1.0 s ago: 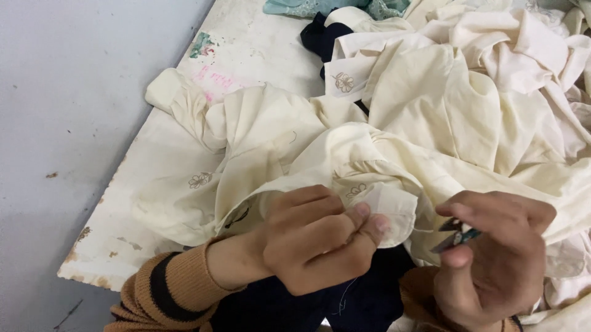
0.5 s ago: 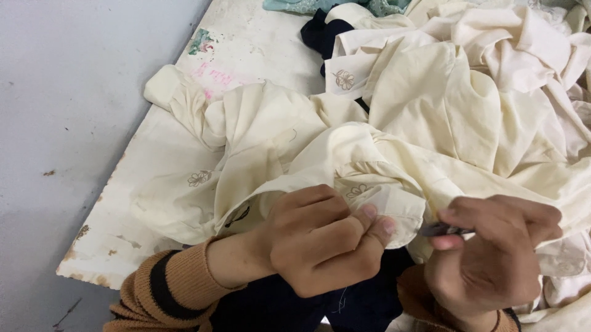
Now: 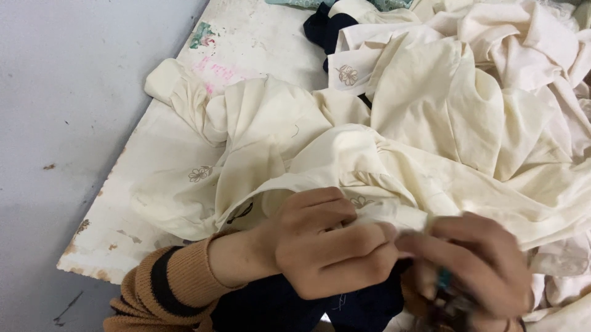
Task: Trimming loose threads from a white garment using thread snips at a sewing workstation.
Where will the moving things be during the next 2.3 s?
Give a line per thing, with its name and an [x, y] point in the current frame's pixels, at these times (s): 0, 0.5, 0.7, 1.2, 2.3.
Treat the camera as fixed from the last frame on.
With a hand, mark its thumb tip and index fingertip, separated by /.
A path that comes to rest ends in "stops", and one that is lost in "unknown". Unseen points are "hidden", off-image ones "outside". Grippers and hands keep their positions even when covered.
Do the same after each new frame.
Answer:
thread snips: [448, 295] [517, 261] [547, 296] [521, 256] [500, 282]
left hand: [388, 243]/[386, 245] [401, 233]/[404, 231] [403, 220]/[406, 218] [402, 213]/[407, 216] [395, 206]/[402, 207]
right hand: [413, 256]/[413, 254] [461, 219]/[443, 224] [514, 246]/[486, 240] [482, 265]/[500, 231] [448, 245]/[470, 240]

